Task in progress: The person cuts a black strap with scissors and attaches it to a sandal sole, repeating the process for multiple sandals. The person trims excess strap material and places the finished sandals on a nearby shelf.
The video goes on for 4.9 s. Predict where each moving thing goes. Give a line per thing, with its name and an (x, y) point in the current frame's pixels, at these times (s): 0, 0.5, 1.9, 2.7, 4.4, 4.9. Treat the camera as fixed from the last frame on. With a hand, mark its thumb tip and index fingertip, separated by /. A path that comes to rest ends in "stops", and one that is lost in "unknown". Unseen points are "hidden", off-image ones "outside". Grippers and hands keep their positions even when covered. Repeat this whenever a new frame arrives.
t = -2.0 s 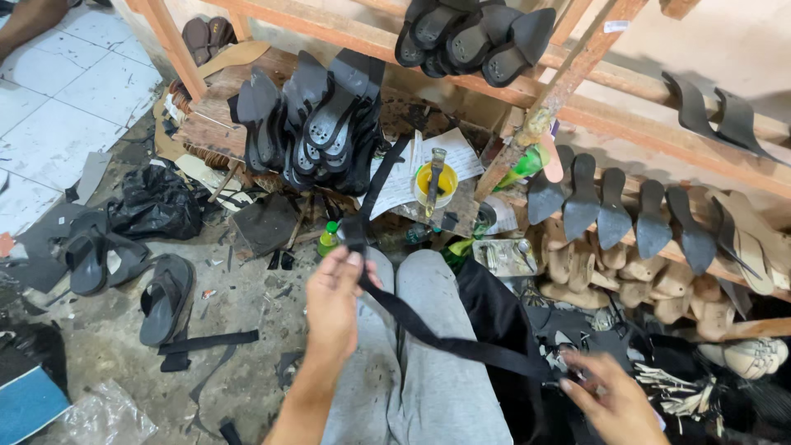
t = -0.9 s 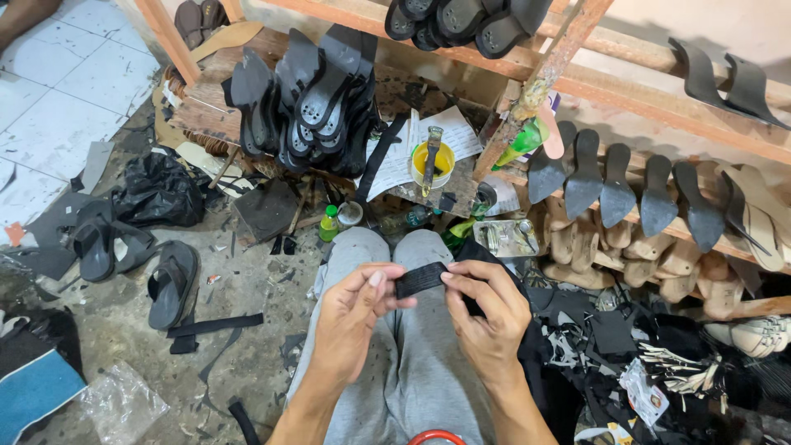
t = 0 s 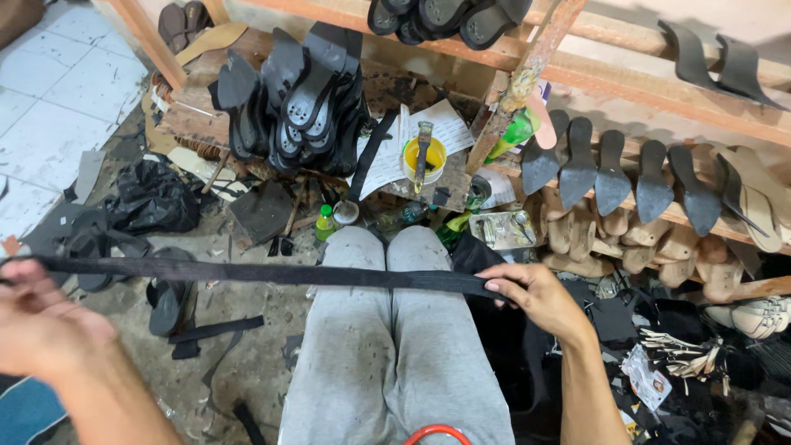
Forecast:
long black strap: (284, 274) (423, 266) (374, 256) (362, 267) (306, 279) (400, 303)
left hand: (22, 272)/outside (396, 258)/(393, 255) (391, 276)/(403, 264) (396, 279)/(402, 272) (22, 229)/(32, 223) (379, 293)/(376, 285)
right hand: (486, 284)/(476, 278) (462, 275)/(460, 279) (411, 270)/(411, 256) (414, 271)/(408, 268) (586, 284)/(589, 280) (388, 307)/(391, 267)

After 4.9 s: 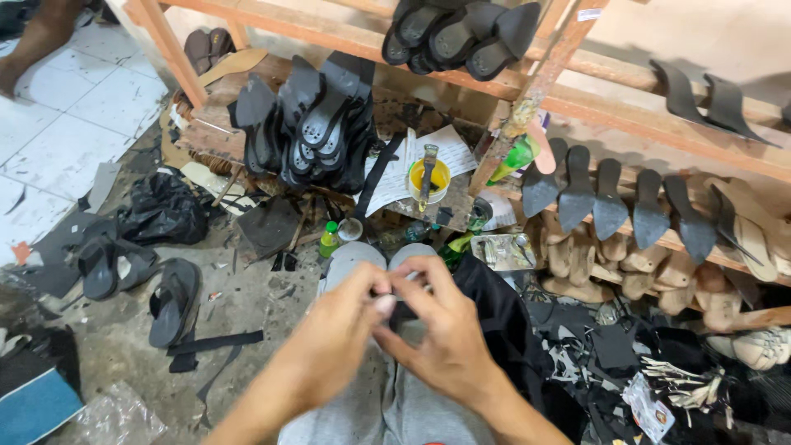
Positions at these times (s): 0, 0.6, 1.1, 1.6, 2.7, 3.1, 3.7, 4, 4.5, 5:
long black strap: (402, 315) (404, 309) (388, 309) (417, 308) (423, 309) (409, 308) (400, 281) (506, 274) (531, 306) (517, 277)
red-handled scissors: hidden hidden (447, 444) (485, 311) (410, 340) (407, 346) hidden hidden hidden hidden
left hand: (382, 305)/(380, 297) (378, 281)/(375, 272) (356, 277)/(350, 274) (374, 314)/(374, 306) (376, 275)/(381, 280) (360, 265)/(367, 266) (439, 280)/(429, 270) (475, 283)/(487, 272) (436, 384)/(452, 378) (430, 327)/(439, 297)
right hand: (390, 319)/(395, 279) (436, 425)/(431, 419) outside (442, 353)/(454, 345) (425, 348)/(401, 372) (421, 360)/(412, 392) (428, 310)/(440, 271) (549, 224)/(535, 219) (727, 110)/(717, 131) (728, 144)/(706, 153)

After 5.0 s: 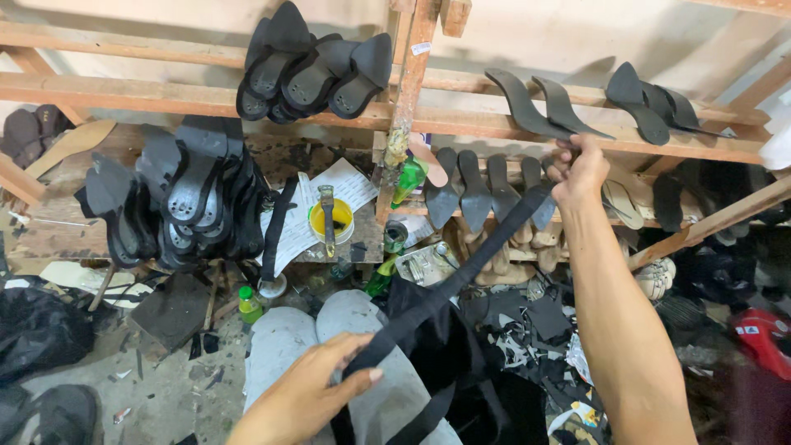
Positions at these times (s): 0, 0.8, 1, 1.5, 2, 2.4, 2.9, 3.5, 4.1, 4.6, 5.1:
long black strap: (445, 292) (481, 296) (477, 287) (477, 248) (379, 378) (398, 332) (437, 338) (374, 384) (334, 352) (331, 351) (324, 356)
black pointed sandal sole: (522, 105) (474, 163) (459, 170) (409, 292) (344, 271) (336, 375) (283, 388) (288, 385) (288, 380) (287, 386) (281, 387)
black pointed sandal sole: (564, 109) (515, 154) (506, 157) (525, 96) (510, 95) stops
left hand: (375, 376)/(377, 338) (476, 185)/(474, 170) (455, 206)/(459, 192) (392, 326)/(400, 292) (343, 317)/(334, 285) (273, 340)/(280, 300) (293, 344)/(303, 336) (296, 344)/(292, 337) (290, 352)/(287, 321) (292, 353)/(289, 321) (296, 354)/(290, 333)
right hand: (575, 126)/(562, 137) (548, 179)/(547, 191) (551, 163)/(556, 177) (547, 91)/(537, 110) (453, 230)/(436, 268) (362, 353)/(360, 342) (508, 252)/(483, 234) (354, 352)/(345, 332) (346, 361)/(343, 338) (345, 360)/(342, 343) (332, 368)/(329, 347)

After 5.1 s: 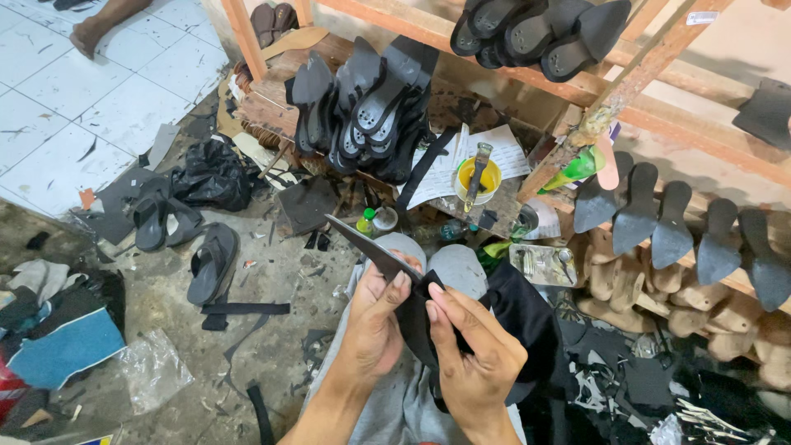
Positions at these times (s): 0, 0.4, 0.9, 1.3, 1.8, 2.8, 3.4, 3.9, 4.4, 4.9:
long black strap: (433, 290) (452, 401) (455, 401) (453, 400) (445, 371) (445, 360) (479, 311) (455, 339) (448, 345) (455, 401)
black pointed sandal sole: (405, 292) (403, 299) (393, 295) (396, 289) (389, 261) (343, 240) (317, 245) (396, 333) (392, 314) (398, 313)
left hand: (405, 277)/(405, 259) (405, 283)/(399, 265) (399, 274)/(395, 261) (395, 257)/(428, 267) (384, 229)/(417, 240) (340, 213)/(371, 237) (309, 224)/(344, 231) (372, 273)/(417, 276) (394, 261)/(397, 256) (394, 256)/(397, 250)
right hand: (434, 305)/(440, 285) (432, 299)/(437, 283) (405, 320)/(436, 264) (408, 314)/(440, 274) (436, 297)/(434, 283) (439, 312)/(433, 288) (417, 313)/(421, 297) (453, 261)/(443, 240) (463, 280)/(458, 256) (421, 304)/(421, 279)

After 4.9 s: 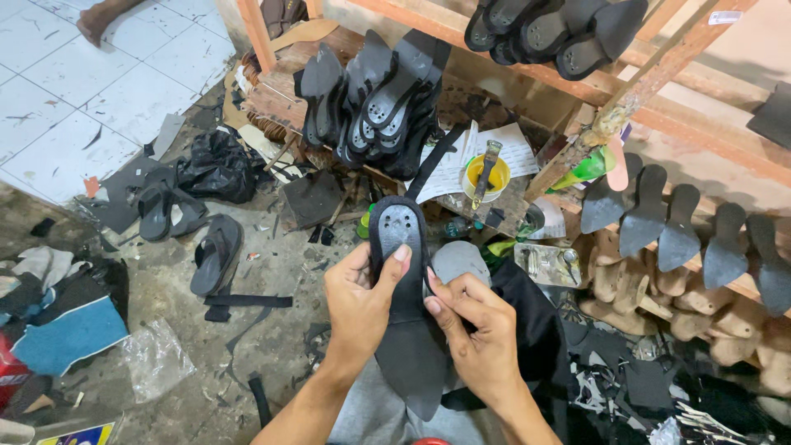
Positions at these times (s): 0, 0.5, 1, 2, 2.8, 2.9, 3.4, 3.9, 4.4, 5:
long black strap: (460, 398) (460, 396) (466, 396) (479, 394) (453, 396) (450, 396) (444, 367) (446, 366) (444, 361) (456, 355)
red-handled scissors: (430, 443) (430, 443) (430, 443) (430, 443) (430, 443) (430, 443) (430, 443) (430, 443) (427, 441) (470, 354)
black pointed sandal sole: (404, 309) (400, 320) (395, 319) (395, 303) (390, 286) (394, 286) (399, 318) (401, 309) (377, 271) (378, 296)
left hand: (402, 251)/(404, 246) (389, 248)/(424, 257) (374, 234)/(402, 262) (374, 234)/(402, 263) (358, 241)/(393, 261) (389, 261)/(405, 263) (436, 295)/(453, 288) (436, 283)/(455, 272) (395, 244)/(395, 257) (407, 268)/(409, 241)
right hand: (427, 301)/(427, 275) (418, 303)/(416, 283) (420, 324)/(420, 304) (447, 305)/(444, 319) (433, 298)/(430, 281) (440, 289)/(435, 273) (483, 285)/(457, 266) (476, 277)/(454, 259) outside (458, 373)/(465, 379)

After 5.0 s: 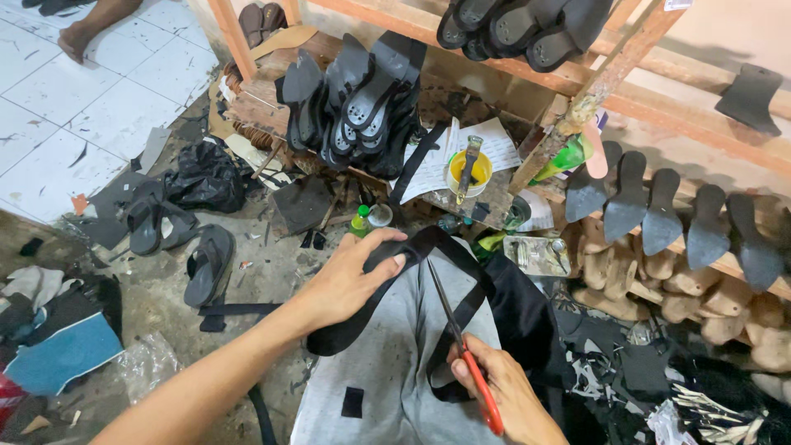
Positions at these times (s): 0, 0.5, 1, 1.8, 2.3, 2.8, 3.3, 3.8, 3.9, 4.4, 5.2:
long black strap: (445, 346) (465, 302) (464, 293) (431, 363) stops
red-handled scissors: (462, 346) (452, 323) (442, 312) (436, 438) stops
black pointed sandal sole: (368, 294) (362, 304) (358, 306) (388, 295) (411, 304) (426, 308) (407, 277) (387, 253) (375, 245) (367, 272) (395, 311)
left hand: (396, 265)/(397, 239) (397, 273)/(401, 247) (394, 274)/(396, 254) (392, 277)/(404, 244) (403, 277)/(427, 257) (420, 273)/(416, 287) (395, 264)/(403, 253) (368, 235)/(373, 251) (353, 230)/(363, 241) (282, 264)/(342, 247) (398, 273)/(394, 286)
right hand: (452, 366)/(460, 371) (438, 352)/(465, 310) (425, 343)/(459, 321) (428, 347)/(424, 331) (423, 281)/(445, 266) (439, 251)/(453, 238) (458, 229)/(437, 218) (411, 267)/(408, 251) (406, 283)/(403, 275) (453, 257)/(441, 261) (422, 242)/(411, 256)

